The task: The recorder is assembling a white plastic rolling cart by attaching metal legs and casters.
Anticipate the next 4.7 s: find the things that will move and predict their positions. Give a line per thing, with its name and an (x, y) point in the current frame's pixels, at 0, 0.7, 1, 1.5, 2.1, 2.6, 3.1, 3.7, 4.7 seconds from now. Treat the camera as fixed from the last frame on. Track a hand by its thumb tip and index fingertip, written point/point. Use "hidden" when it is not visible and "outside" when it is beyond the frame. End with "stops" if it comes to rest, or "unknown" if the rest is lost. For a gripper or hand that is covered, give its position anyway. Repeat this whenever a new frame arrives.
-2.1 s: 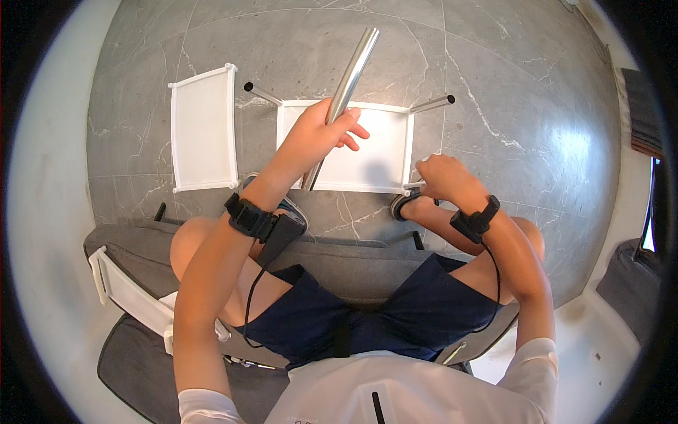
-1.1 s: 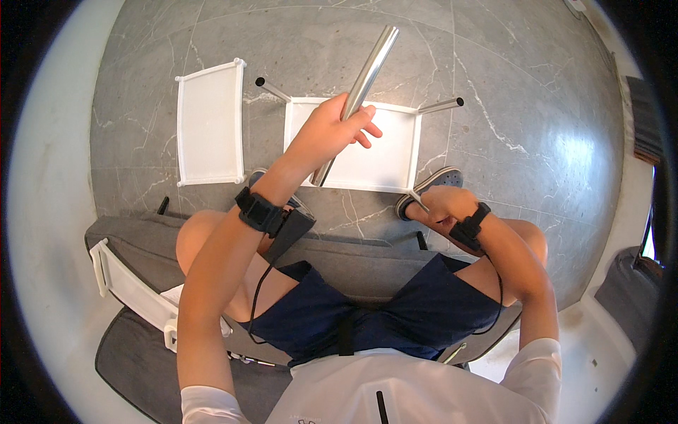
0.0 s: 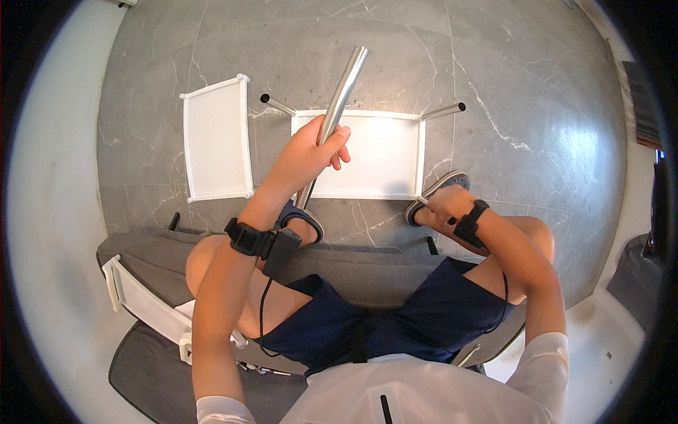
white tray with metal legs: (358, 156) (372, 123) stops
metal leg tube: (331, 124) (319, 134) (340, 156) (360, 156) (368, 140) (333, 164) (319, 190) (323, 202) (320, 201)
metal leg tube: (425, 201) (465, 132) stops
left hand: (349, 128)/(344, 139) (324, 135)/(320, 114) (341, 145)/(359, 138) (358, 156)/(359, 145) (363, 175)/(371, 156) (313, 134)/(312, 127) (301, 123)/(300, 115) (313, 125)/(310, 115) (318, 133)/(316, 127)
right hand: (441, 219)/(444, 213) (486, 137)/(483, 124) (398, 161)/(391, 137) (395, 155)/(376, 134) (379, 99)/(386, 65) (344, 169)/(347, 153) (337, 191)/(337, 178) (346, 215)/(341, 205) (343, 204)/(335, 194)

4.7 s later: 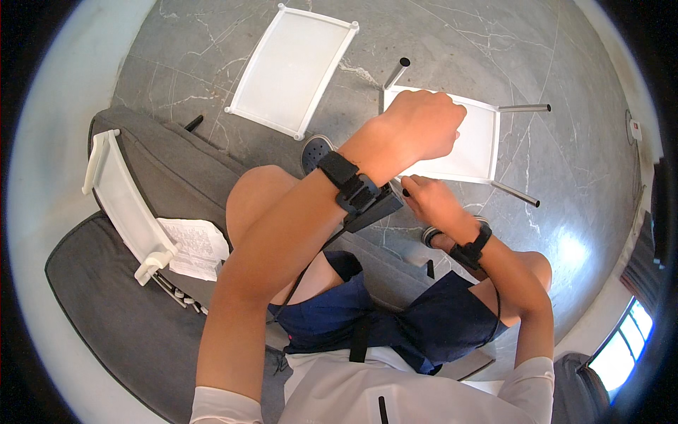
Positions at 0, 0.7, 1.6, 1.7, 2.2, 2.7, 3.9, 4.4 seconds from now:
white tray with metal legs: (450, 148) (450, 148) (442, 137) (441, 138) (429, 159) stops
flat white plastic tray: (290, 70) (290, 70) (290, 70) (290, 70) (290, 70) (290, 70) (286, 69) (252, 48)
metal leg tube: (398, 187) (392, 189) (358, 187) stops
metal leg tube: (516, 193) (516, 193) (514, 191) (512, 193) (485, 234) (485, 234) (485, 234) hidden
left hand: (449, 132)/(445, 124) (445, 142)/(441, 130) (427, 165)/(424, 151) (422, 165)/(420, 150) (429, 162)/(428, 147) (411, 17)/(412, 9) (289, 132)/(287, 134) (205, 127)/(208, 104)
right hand: (407, 199)/(406, 186) (402, 201)/(402, 183) (520, 198)/(524, 189) (517, 206)/(521, 199) (497, 224)/(500, 223) (493, 193)/(492, 180) (487, 198)/(486, 180) (504, 179)/(507, 158)

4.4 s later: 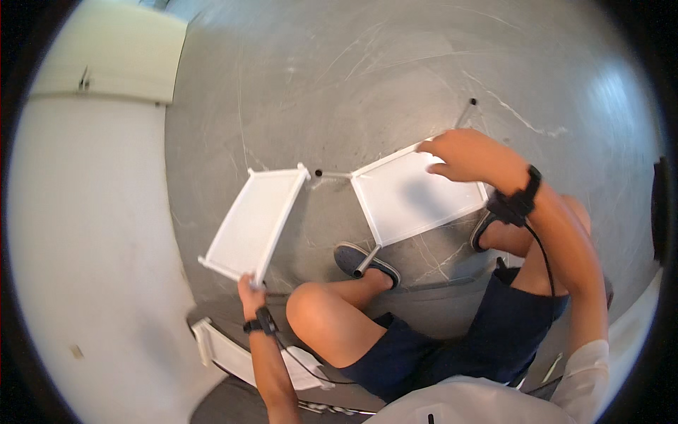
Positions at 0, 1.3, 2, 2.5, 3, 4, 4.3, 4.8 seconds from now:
flat white plastic tray: (253, 224) (376, 163) (397, 179) (395, 176) (394, 177) (417, 177) (398, 176) (416, 178)
left hand: (261, 289)/(251, 275) (262, 328)/(267, 295) (259, 319)/(269, 287) (259, 311)/(266, 283) (280, 325)/(280, 288) (315, 286)/(314, 283) (307, 284)/(307, 279) (294, 255)/(284, 246)
right hand: (435, 171)/(425, 151) (525, 112)/(507, 101) (551, 153)/(534, 144) (550, 143)/(534, 136) (543, 140)/(524, 116) (547, 145)/(540, 138) (511, 113)/(502, 105) (552, 146)/(529, 125)

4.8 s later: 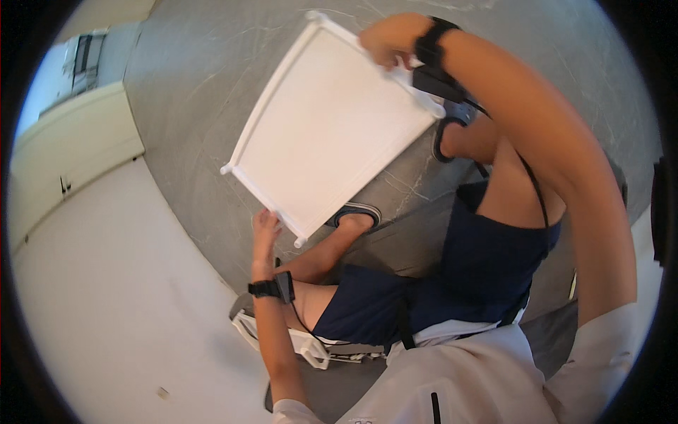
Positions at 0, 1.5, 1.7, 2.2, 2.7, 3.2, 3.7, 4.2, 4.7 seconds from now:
left hand: (273, 210)/(269, 208) (249, 153)/(257, 152) stops
right hand: (396, 63)/(378, 56) (421, 68)/(409, 43) (424, 69)/(410, 44) (416, 71)/(405, 45) stops

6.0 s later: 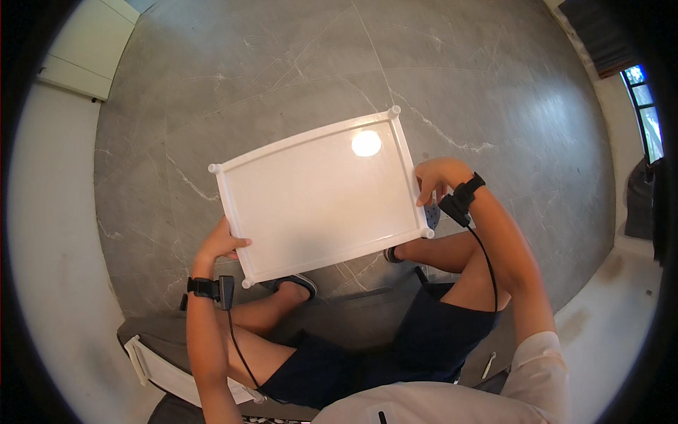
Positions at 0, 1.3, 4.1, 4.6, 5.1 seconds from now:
flat white plastic tray: (322, 197) (320, 200) (324, 193) (322, 195) (332, 180)
right hand: (423, 207)/(423, 196) (404, 163)/(400, 125) (389, 152)/(396, 136) (393, 149)/(395, 118) (416, 123)/(414, 98)

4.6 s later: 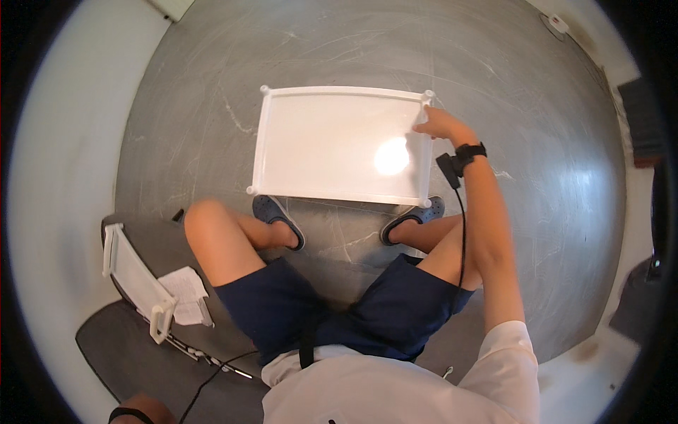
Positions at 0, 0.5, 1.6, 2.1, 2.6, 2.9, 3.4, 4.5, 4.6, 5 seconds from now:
flat white plastic tray: (343, 144) (357, 143) (339, 143) stops
bunch of metal tubes: hidden (178, 333) (178, 333) (185, 331) (187, 331) (185, 331) (131, 350) (327, 127) (322, 128) (276, 121)
single metal tube: hidden hidden hidden hidden hidden hidden hidden (332, 124) (340, 116) (373, 93)
right hand: (416, 130)/(426, 109) (444, 124)/(449, 105) (425, 121)/(421, 108) (425, 124)/(421, 111) (429, 136)/(424, 123) (420, 132)/(415, 121) (399, 135)/(395, 119) (334, 108)/(334, 116) (344, 99)/(343, 106) (374, 87)/(375, 87)

